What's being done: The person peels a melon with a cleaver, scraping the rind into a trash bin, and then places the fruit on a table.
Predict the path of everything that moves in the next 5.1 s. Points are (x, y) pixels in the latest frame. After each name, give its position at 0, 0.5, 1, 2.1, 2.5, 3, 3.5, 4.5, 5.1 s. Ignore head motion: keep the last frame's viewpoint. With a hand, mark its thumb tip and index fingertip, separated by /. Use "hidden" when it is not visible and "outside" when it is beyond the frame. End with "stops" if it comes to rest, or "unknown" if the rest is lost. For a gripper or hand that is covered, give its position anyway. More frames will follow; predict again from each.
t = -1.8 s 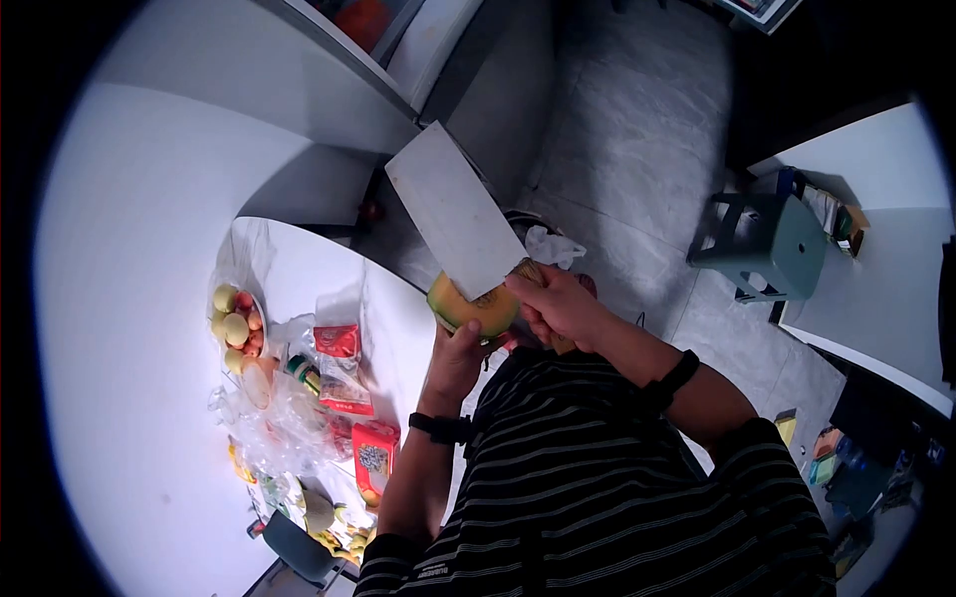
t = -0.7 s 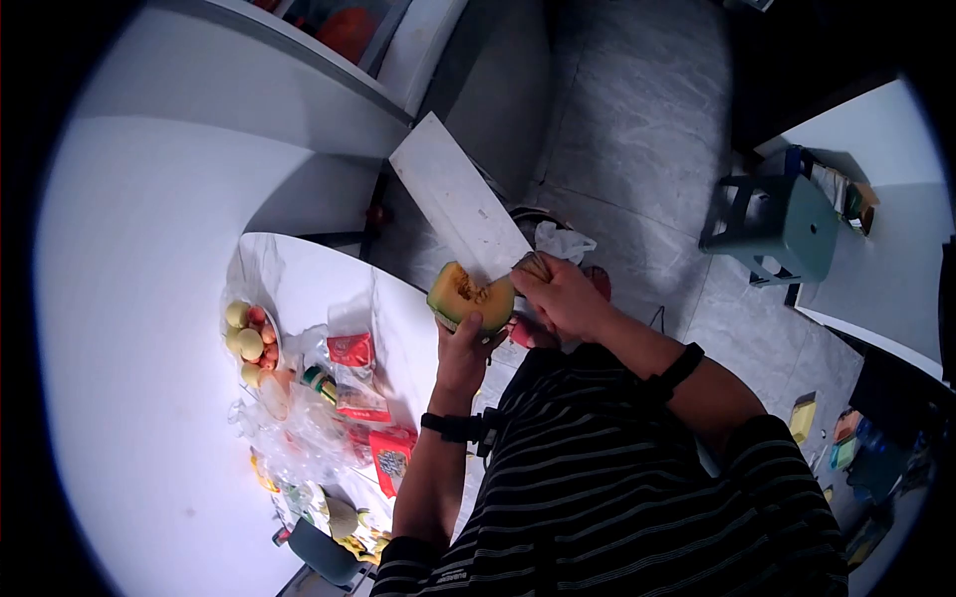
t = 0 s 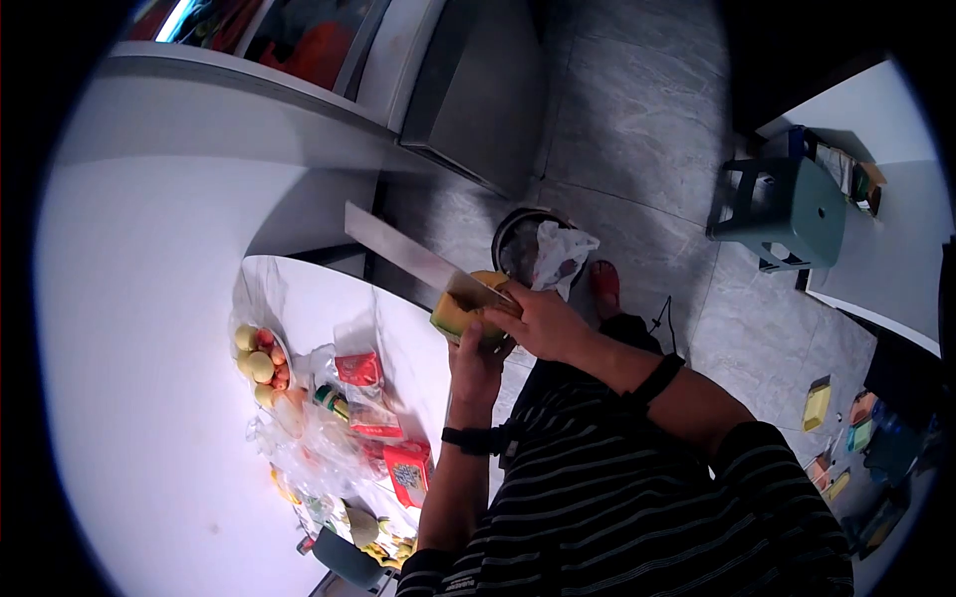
melon half: (469, 309) (488, 302) (488, 298) (508, 282) (515, 282) (504, 284) (487, 301) (444, 301) (447, 308)
cleaver with wooden handle: (423, 264) (440, 278) (548, 191) (556, 249) (556, 253) (575, 251) (479, 229) (397, 248) (407, 231)
white plastic bag: (560, 255) (560, 255) (560, 255) (541, 243) stops
left hand: (476, 324)/(476, 301) (491, 314)/(488, 296) (488, 306)/(487, 295) (512, 284)/(504, 292) (520, 285)/(509, 291) (508, 294)/(500, 286) (487, 323)/(487, 298) (445, 315)/(455, 287) (445, 325)/(455, 296)
right hand: (492, 315)/(501, 294) (508, 316)/(518, 291) (582, 240)/(586, 259) (552, 264)/(556, 274) (556, 271)/(558, 279) (604, 277)/(613, 281) (558, 298)/(554, 282) (487, 298)/(493, 273) (484, 302)/(488, 286)

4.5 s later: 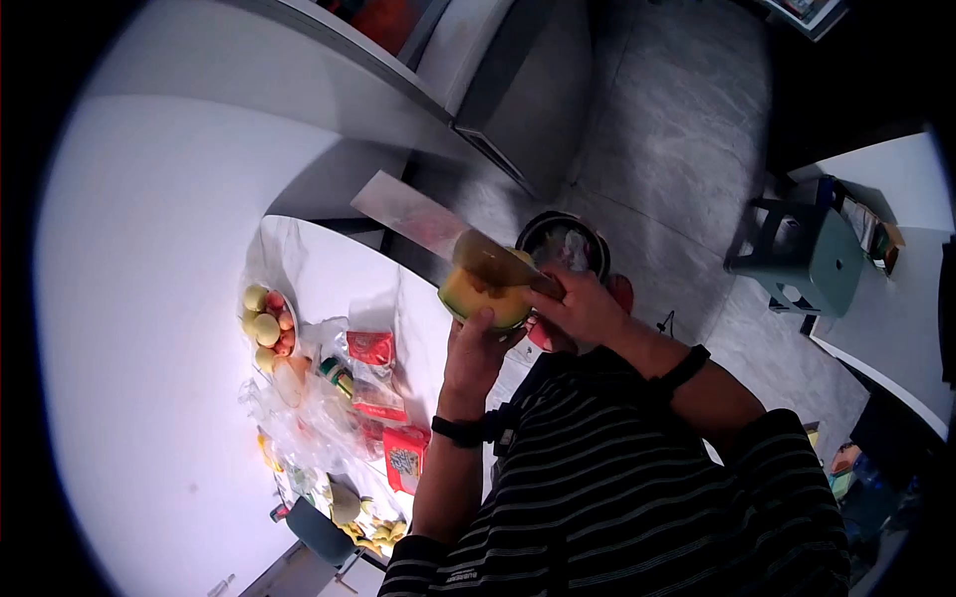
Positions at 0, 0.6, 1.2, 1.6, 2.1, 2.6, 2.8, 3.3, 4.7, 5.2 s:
melon half: (484, 294) (485, 301) (495, 302) (504, 300) (498, 292) (502, 291) (498, 293) (484, 314) (522, 275) (524, 271)
cleaver with wooden handle: (444, 233) (456, 217) (466, 207) (483, 214) (469, 223) (467, 224) (455, 221) (419, 267) (546, 187) (520, 193)
left hand: (485, 309)/(494, 282) (483, 319)/(493, 290) (498, 320)/(495, 293) (513, 319)/(503, 286) (505, 310)/(499, 280) (505, 306)/(504, 280) (501, 324)/(497, 286) (409, 344)/(464, 288) (506, 282)/(520, 264) (508, 276)/(521, 259)
right hand: (528, 298)/(535, 274) (524, 301)/(527, 286) (536, 301)/(541, 282) (538, 301)/(545, 291) (535, 302)/(545, 282) (535, 300)/(544, 277) (539, 306)/(544, 278) (535, 338)/(538, 307) (573, 271)/(581, 268) (561, 273)/(571, 270)

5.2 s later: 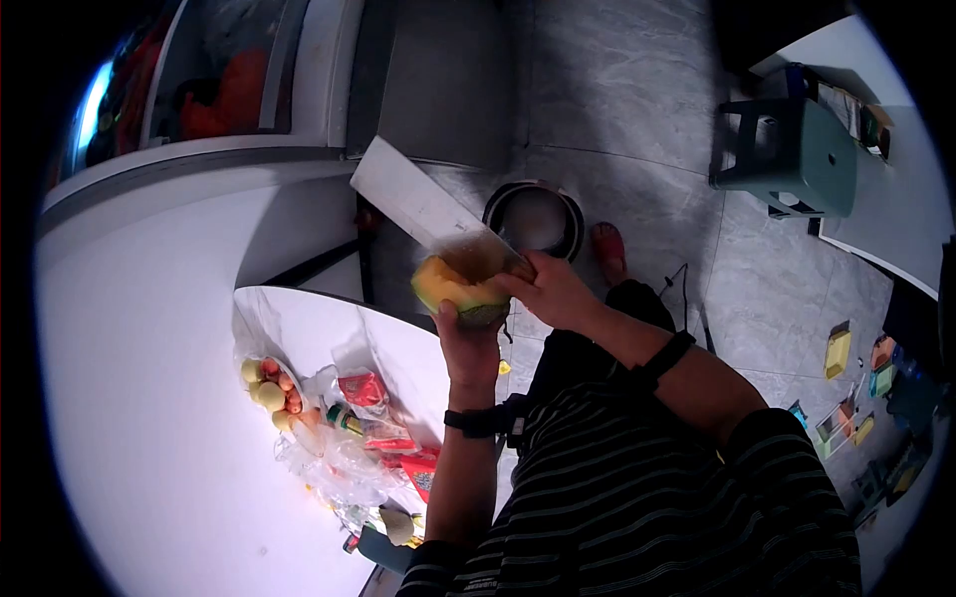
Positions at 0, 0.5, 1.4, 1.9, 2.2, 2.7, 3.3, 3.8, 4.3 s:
melon half: (460, 290) (442, 300) (446, 310) (440, 327) (444, 340) (439, 335) (462, 329) (440, 346) (426, 374)
cleaver with wooden handle: (429, 207) (460, 190) (466, 213) (510, 217) (515, 227) (471, 259) (504, 260) (479, 226) (432, 301)
left hand: (440, 305)/(458, 273) (411, 330)/(434, 286) (396, 327)/(446, 291) (384, 351)/(432, 308) (384, 369)/(430, 321) (390, 361)/(439, 312) (402, 354)/(457, 304) (372, 383)/(418, 329) (400, 417)/(415, 346)
right hand: (500, 279)/(513, 269) (522, 268)/(535, 265) (550, 280)/(554, 279) (571, 266)/(588, 267) (575, 278)/(588, 273) (565, 325)/(569, 295) (569, 313)/(578, 291) (571, 306)/(577, 275) (535, 348)/(553, 346)

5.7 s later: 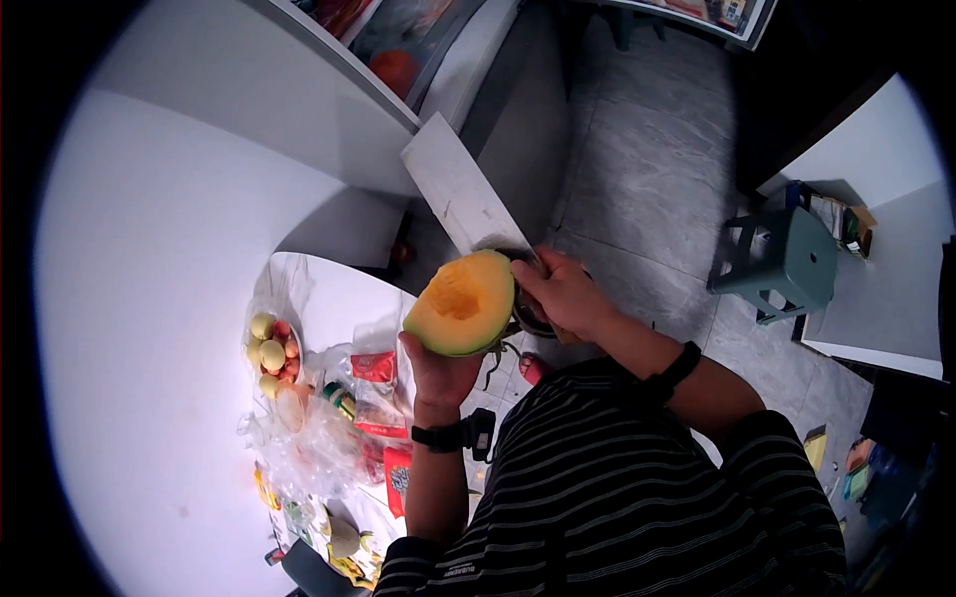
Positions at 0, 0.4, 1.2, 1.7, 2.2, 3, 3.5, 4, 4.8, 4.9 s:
melon half: (463, 304) (456, 300) (453, 258) (476, 251) (481, 253) (498, 269) (506, 309) (526, 315) stops
cleaver with wooden handle: (469, 194) (459, 190) (405, 323) (460, 305) (470, 297) (467, 291) (496, 266) (533, 277) (576, 273) (578, 256)
left hand: (401, 335)/(453, 283) (414, 339)/(457, 292) (438, 313)/(461, 282) (461, 308)/(482, 283) (469, 307)/(490, 286) (496, 336)/(500, 302) (506, 329)/(514, 294) (519, 334)/(531, 313) (514, 337)/(536, 313) (509, 336)/(534, 311)
right hand: (514, 266)/(522, 281) (511, 263)/(519, 247) (512, 345)/(502, 298) (541, 338)/(538, 296) (551, 332)/(547, 292) (553, 332)/(553, 288) (572, 332)/(573, 299) (584, 338)/(585, 312) (602, 325)/(605, 317) (601, 310)/(604, 301)

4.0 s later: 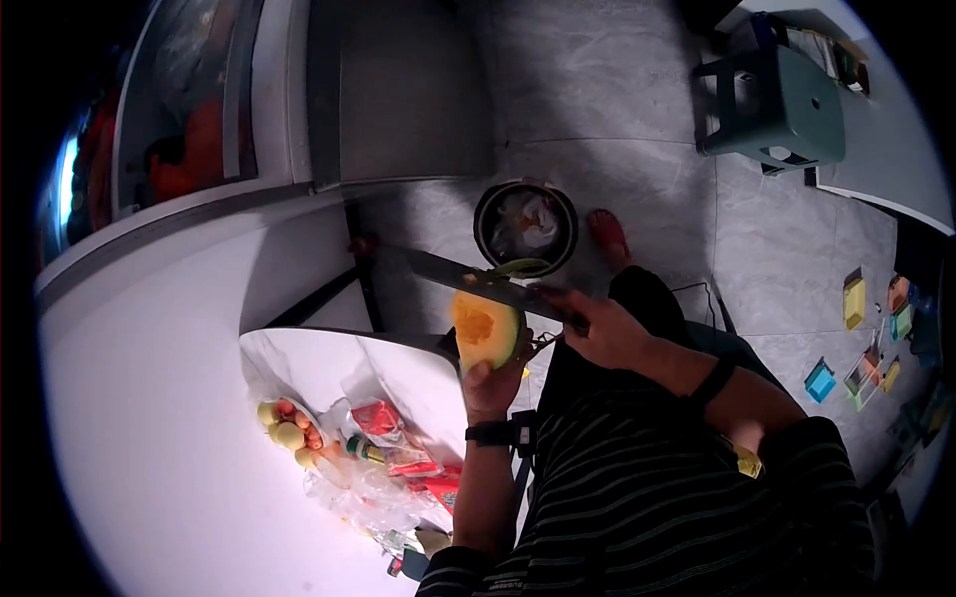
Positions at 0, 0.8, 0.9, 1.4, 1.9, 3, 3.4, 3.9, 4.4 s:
melon half: (487, 328) (497, 332) (492, 337) (490, 342) (453, 385) (418, 372) (449, 362) (454, 484) (471, 530)
cleaver with wooden handle: (475, 282) (530, 240) (522, 225) (449, 192) (444, 204) (583, 58) (468, 152) (304, 384) (309, 395)
left hand: (485, 366)/(494, 315) (479, 375)/(499, 317) (473, 380)/(495, 318) (469, 388)/(483, 324) (448, 438)/(439, 365) (430, 425)/(421, 365) (479, 425)/(457, 369) (475, 523)/(459, 479) (488, 559)/(480, 526)
right hand: (566, 332)/(556, 298) (586, 297)/(587, 282) (577, 289)/(577, 270) (523, 291)/(517, 253) (518, 258)/(515, 236) (651, 84)/(669, 87) (591, 130)/(559, 122) (343, 359)/(315, 355) (340, 382)/(323, 376)

